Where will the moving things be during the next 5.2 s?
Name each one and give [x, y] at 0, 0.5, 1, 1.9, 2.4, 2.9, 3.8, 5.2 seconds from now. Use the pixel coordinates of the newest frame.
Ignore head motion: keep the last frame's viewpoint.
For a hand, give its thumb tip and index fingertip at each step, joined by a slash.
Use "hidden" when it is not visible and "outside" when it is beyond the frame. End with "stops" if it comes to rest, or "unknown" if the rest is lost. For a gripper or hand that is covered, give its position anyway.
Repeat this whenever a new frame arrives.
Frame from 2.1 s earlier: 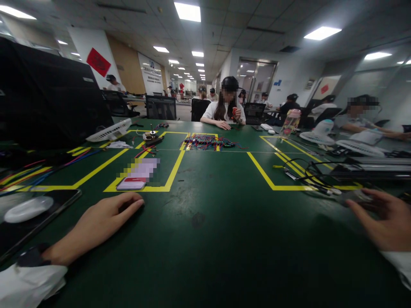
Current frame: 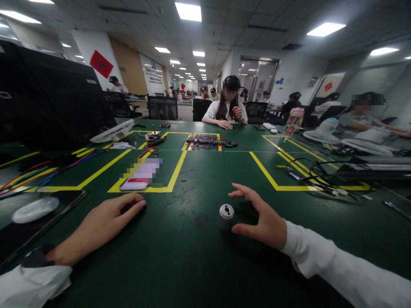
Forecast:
small silver cylindrical motor: [226, 217] [327, 188] [344, 195] [386, 210] [386, 210] [386, 210] [246, 203] [402, 218]
right hand: [234, 226]/[232, 190] [322, 189]/[336, 184] [322, 206]/[324, 196] unknown

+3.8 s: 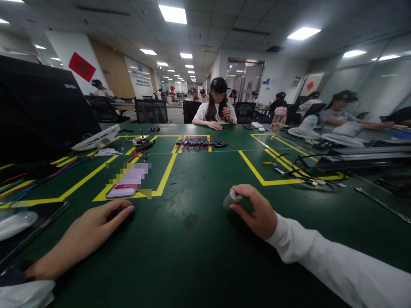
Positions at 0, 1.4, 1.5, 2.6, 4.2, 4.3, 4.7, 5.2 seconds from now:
small silver cylindrical motor: [232, 199] [363, 200] [363, 200] [363, 200] [363, 200] [363, 200] [363, 200] [284, 207]
right hand: [237, 207]/[237, 191] [241, 197]/[235, 202] [242, 194]/[235, 194] [303, 201]/[302, 187] unknown

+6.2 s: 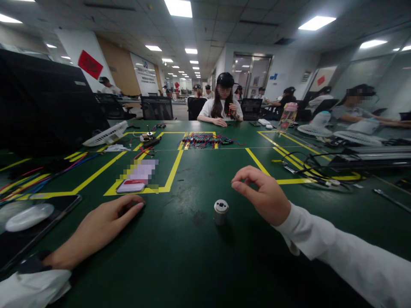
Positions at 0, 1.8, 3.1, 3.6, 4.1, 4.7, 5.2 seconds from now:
small silver cylindrical motor: [221, 212] [221, 212] [221, 212] [221, 212] [307, 202] [368, 194] [286, 193]
right hand: [232, 189]/[232, 190] [325, 197]/[325, 186] unknown

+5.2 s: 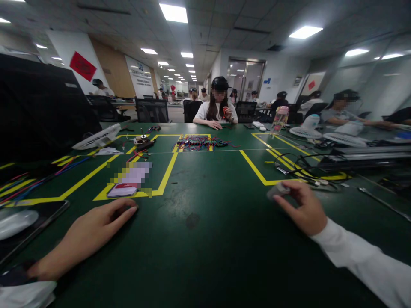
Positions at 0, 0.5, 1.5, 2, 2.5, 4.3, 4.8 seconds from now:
small silver cylindrical motor: [277, 192] [214, 217] [214, 217] [332, 182] [366, 197] stops
right hand: [279, 197]/[285, 182] [214, 215]/[214, 201] [221, 224]/[218, 194] [321, 181]/[334, 177] [305, 200]/[307, 184] unknown

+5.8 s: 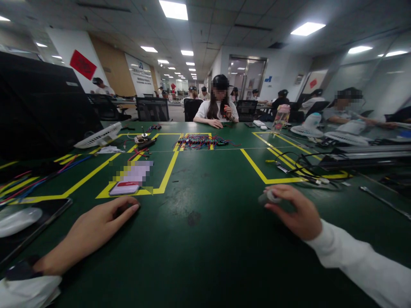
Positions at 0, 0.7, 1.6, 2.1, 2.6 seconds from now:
small silver cylindrical motor: [268, 198] [220, 213] [220, 213] [284, 179] [356, 187]
right hand: [270, 205]/[272, 193] [220, 207]/[219, 202] [240, 196]/[233, 200] [274, 181]/[287, 172] [334, 184]/[361, 178]

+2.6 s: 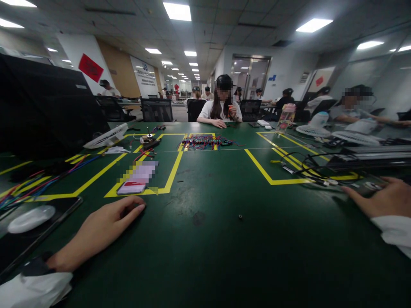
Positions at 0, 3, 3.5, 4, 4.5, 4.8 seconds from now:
small silver cylindrical motor: [366, 189] [371, 194] [368, 193] [240, 208] [222, 210] [222, 210]
right hand: [342, 186]/[371, 180] [362, 191]/[373, 184] [360, 197]/[375, 185] [245, 216]/[245, 199] [223, 207]/[222, 200] [233, 193]/[232, 192]

